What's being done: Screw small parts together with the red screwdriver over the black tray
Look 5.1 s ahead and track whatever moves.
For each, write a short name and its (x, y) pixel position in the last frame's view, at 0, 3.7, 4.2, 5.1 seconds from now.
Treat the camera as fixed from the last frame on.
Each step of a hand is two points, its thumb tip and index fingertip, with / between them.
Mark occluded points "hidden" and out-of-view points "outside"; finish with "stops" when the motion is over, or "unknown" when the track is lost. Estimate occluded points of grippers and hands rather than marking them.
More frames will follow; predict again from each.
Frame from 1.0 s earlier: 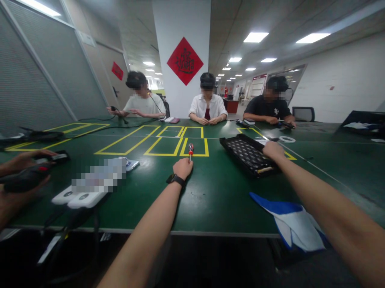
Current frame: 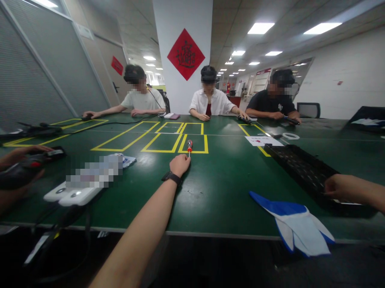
small brass-colored metal part: (345, 202) (305, 172) stops
right hand: (329, 192)/(333, 190) (340, 195)/(337, 190) (342, 194)/(338, 193) (344, 194)/(340, 191)

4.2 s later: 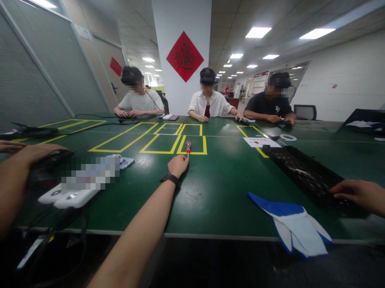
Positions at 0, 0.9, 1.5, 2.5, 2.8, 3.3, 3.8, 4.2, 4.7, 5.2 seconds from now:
red and black screwdriver: (188, 149) (189, 148) (188, 149) (187, 147) (187, 148) (179, 144) (182, 134) (207, 128) (227, 145) (229, 154)
black tray: (308, 176) (308, 176) (308, 176) (309, 174) (260, 160) (206, 163) (208, 167) (210, 170) stops
small brass-colored metal part: (300, 173) (300, 173) (300, 173) (294, 170) (249, 157) (201, 161) (203, 164) stops
left hand: (189, 158)/(186, 163) (189, 158)/(186, 163) (189, 158)/(186, 163) (191, 155)/(186, 160) (190, 158)/(187, 161) (184, 152)/(186, 159) (187, 146)/(186, 151) (202, 149)/(197, 152) (212, 161)/(206, 165) (200, 166)/(204, 159)
right hand: (336, 194)/(333, 193) (339, 194)/(335, 191) (346, 199)/(337, 196) (323, 166)/(324, 173) (275, 154)/(277, 161) (224, 157)/(225, 162) (225, 158)/(227, 164) (220, 149)/(215, 149) (216, 152)/(213, 154) (230, 159)/(230, 162)

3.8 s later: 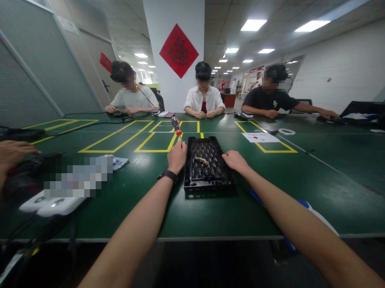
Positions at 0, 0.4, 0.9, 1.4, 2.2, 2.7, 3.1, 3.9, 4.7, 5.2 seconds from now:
red and black screwdriver: (177, 130) (205, 121) (229, 139) (229, 150) hidden hidden (229, 154) stops
small brass-colored metal part: (202, 161) (202, 160) (202, 160) (203, 161) (202, 155) (211, 146) (235, 145) (197, 163) (197, 174) (203, 172)
left hand: (183, 143)/(183, 148) (199, 145)/(195, 149) (210, 158)/(205, 162) (199, 163)/(203, 156) (201, 159)/(207, 148) (205, 158)/(200, 138) (188, 154)/(189, 147) (189, 152)/(190, 144) (189, 154)/(192, 146) (190, 154)/(193, 146)
right hand: (224, 154)/(226, 160) (219, 144)/(213, 145) (214, 148)/(212, 151) (230, 155)/(229, 158) (222, 148)/(222, 146) (218, 148)/(216, 148) (240, 144)/(237, 147) (205, 168)/(203, 165) (205, 176)/(203, 174) (211, 173)/(206, 172)

